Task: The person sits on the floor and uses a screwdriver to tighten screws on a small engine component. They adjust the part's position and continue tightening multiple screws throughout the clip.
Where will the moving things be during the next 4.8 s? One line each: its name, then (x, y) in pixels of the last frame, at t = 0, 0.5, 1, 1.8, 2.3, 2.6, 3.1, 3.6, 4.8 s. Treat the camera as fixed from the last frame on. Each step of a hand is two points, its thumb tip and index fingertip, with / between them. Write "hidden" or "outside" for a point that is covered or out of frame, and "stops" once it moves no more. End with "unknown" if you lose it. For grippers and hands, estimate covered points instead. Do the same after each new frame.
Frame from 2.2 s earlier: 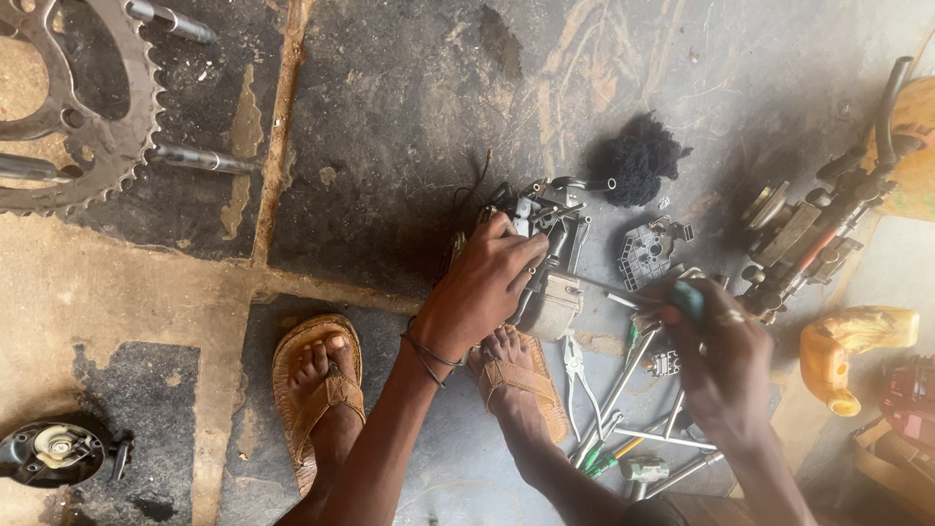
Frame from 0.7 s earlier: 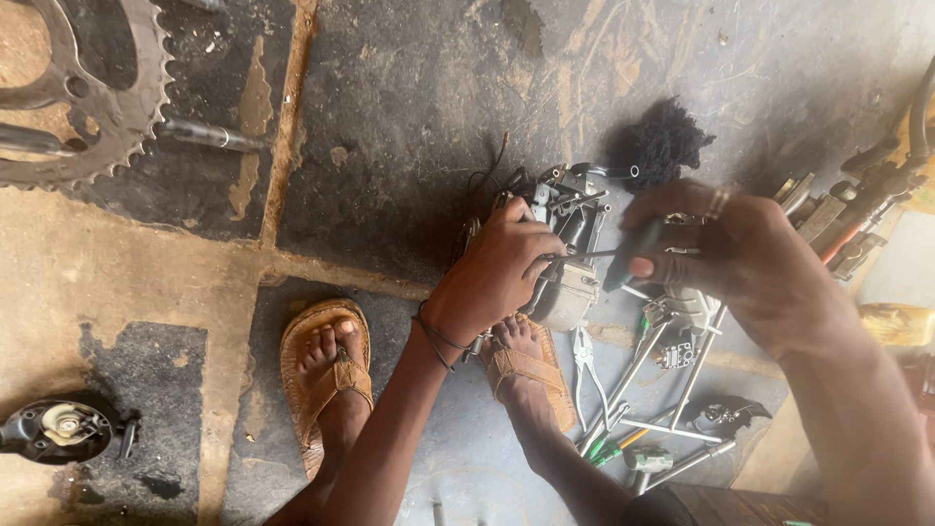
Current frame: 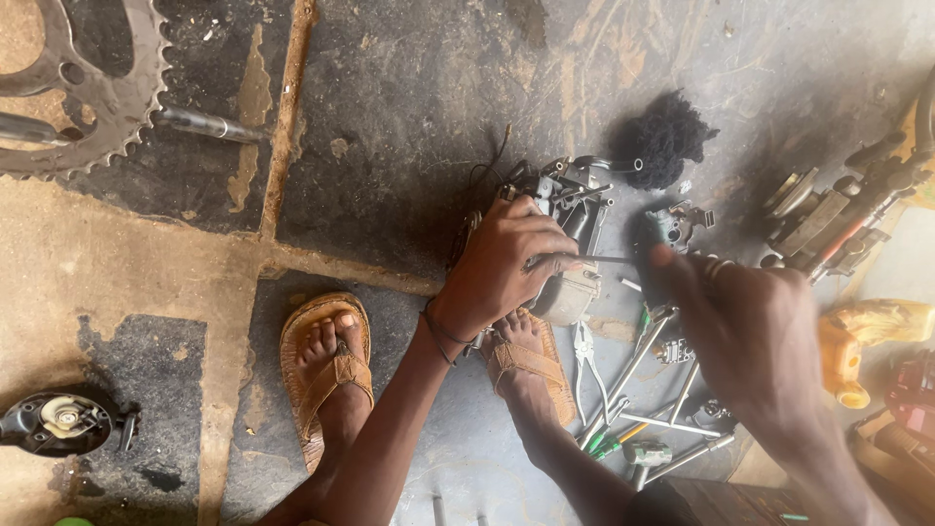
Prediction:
green T-handle screwdriver: (637, 260) (637, 262) (621, 242) (639, 236) (637, 249) (642, 245) (637, 257) (639, 235) (630, 249)
left hand: (570, 268)/(576, 251) (569, 265)/(580, 250) (561, 260)/(576, 247) (560, 263)/(582, 244) (558, 260)/(581, 243) (558, 258)/(579, 243) (554, 256)/(581, 247) (558, 258)/(580, 248) (565, 261)/(573, 247)
right hand: (677, 265)/(669, 273) (672, 256)/(678, 250) (674, 263)/(674, 249) (680, 258)/(680, 249) (669, 243)/(677, 229) (673, 249)/(677, 246) (671, 249)/(676, 251) (701, 244)/(686, 236) (642, 268)/(661, 255)

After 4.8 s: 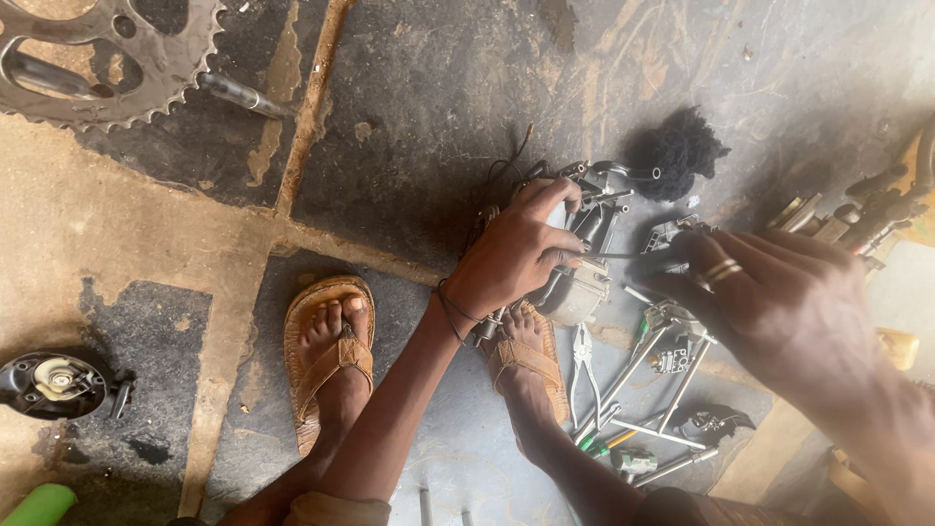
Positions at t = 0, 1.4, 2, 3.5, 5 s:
right hand: (658, 276)/(676, 265) (688, 254)/(679, 251) (678, 257)/(674, 250) (652, 258)/(652, 244) (686, 218)/(695, 237)

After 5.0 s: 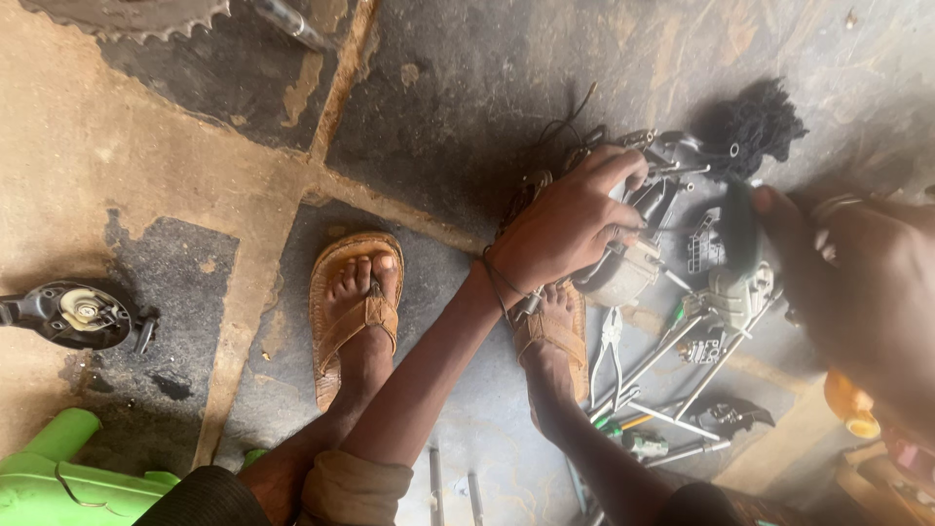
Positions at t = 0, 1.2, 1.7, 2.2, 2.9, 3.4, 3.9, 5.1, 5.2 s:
green T-handle screwdriver: (719, 231) (711, 243) (700, 236) (701, 232) (658, 233) (655, 241) hidden (771, 102) (773, 105)
left hand: (620, 234)/(639, 231) (619, 236)/(633, 230) (609, 234)/(635, 232) (613, 238)/(635, 231) (616, 240)/(631, 231) (612, 242)/(623, 228) (615, 244)/(625, 234) (644, 135)/(674, 121) (647, 137)/(673, 123)
right hand: (766, 209)/(767, 231) (743, 231)/(734, 229) (713, 239)/(711, 218) (708, 214)/(684, 182) (727, 229)/(673, 207) (682, 192)/(695, 244) (681, 201)/(690, 265) (778, 108)/(771, 85) (775, 105)/(771, 80)

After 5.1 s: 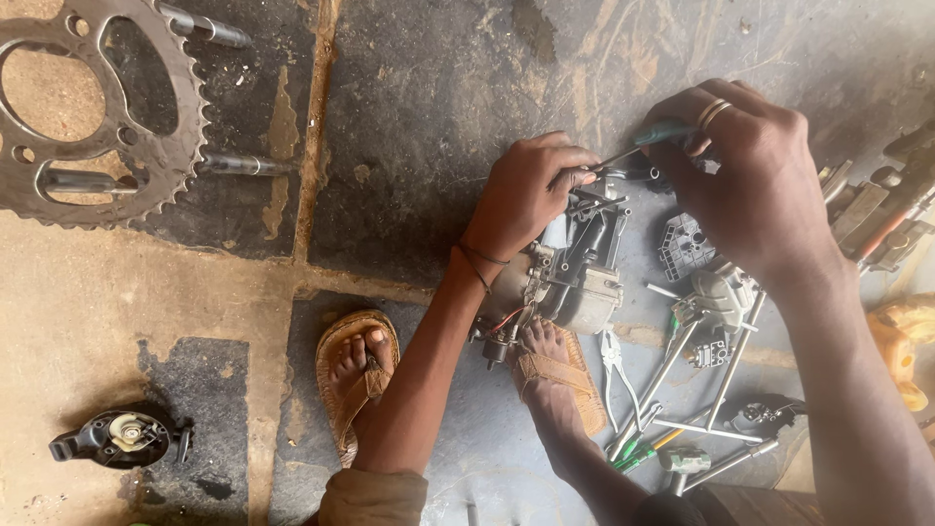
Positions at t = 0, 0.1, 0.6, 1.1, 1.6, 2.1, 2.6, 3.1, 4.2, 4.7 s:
green T-handle screwdriver: (646, 140) (645, 144) (639, 146) (650, 156) (636, 160) (645, 143) (659, 138) (652, 146) stops
left hand: (576, 174)/(598, 156) (578, 175)/(597, 158) (583, 185)/(592, 169) (570, 183)/(590, 164) (561, 180)/(579, 168) stops
right hand: (655, 143)/(639, 127) (648, 143)/(634, 125) (639, 164)/(632, 125) (688, 130)/(675, 129) (661, 154)/(649, 148) (662, 145)/(680, 136) (697, 129)/(694, 151) (684, 135)/(678, 139) (666, 148)/(666, 171) (671, 122)/(657, 120)

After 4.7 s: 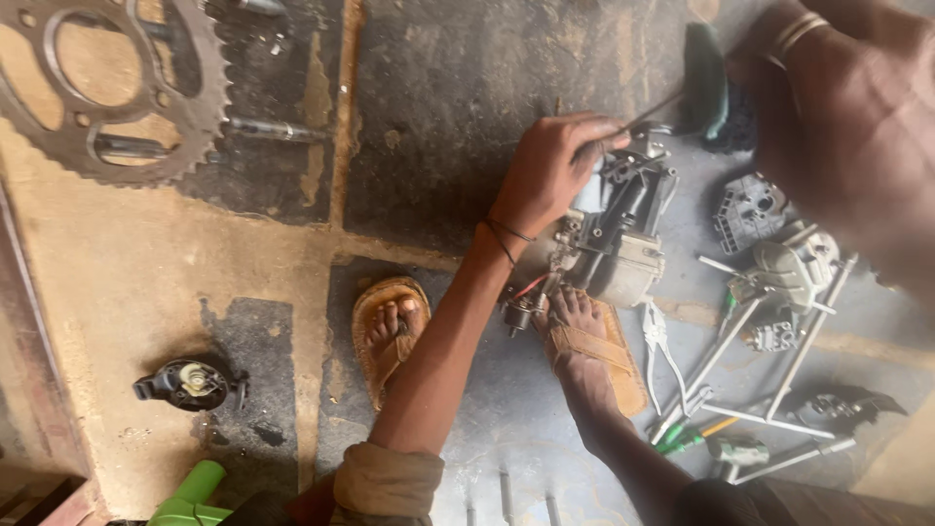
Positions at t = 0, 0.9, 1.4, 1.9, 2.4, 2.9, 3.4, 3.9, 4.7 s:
green T-handle screwdriver: (692, 91) (688, 101) (690, 102) (678, 114) (662, 100) (673, 99) (682, 103) (677, 110) (675, 98)
right hand: (708, 57)/(696, 57) (720, 81)/(706, 47) (692, 102)/(690, 97) (695, 101)/(703, 80) (684, 94)/(695, 114) (696, 80)/(711, 102) (693, 91)/(710, 110) (708, 96)/(727, 94) (689, 74)/(687, 79)

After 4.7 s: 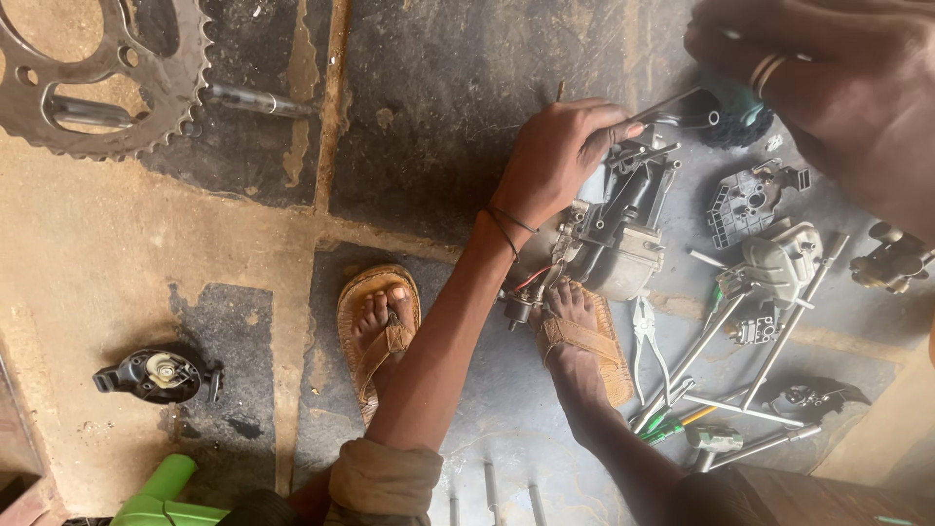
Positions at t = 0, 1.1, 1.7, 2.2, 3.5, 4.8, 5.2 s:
green T-handle screwdriver: (704, 88) (735, 106) (722, 94) (706, 87) (715, 98) (694, 104) (691, 93)
left hand: (629, 133)/(638, 121) (643, 136)/(646, 131) (645, 135)/(650, 122) (649, 134)/(650, 124) (645, 134)/(655, 118) stops
right hand: (722, 63)/(717, 68) (549, 320)/(558, 293) (569, 265)/(584, 236) (727, 72)/(714, 56) (750, 63)/(752, 43) (676, 126)/(720, 74) (674, 60)/(717, 98)

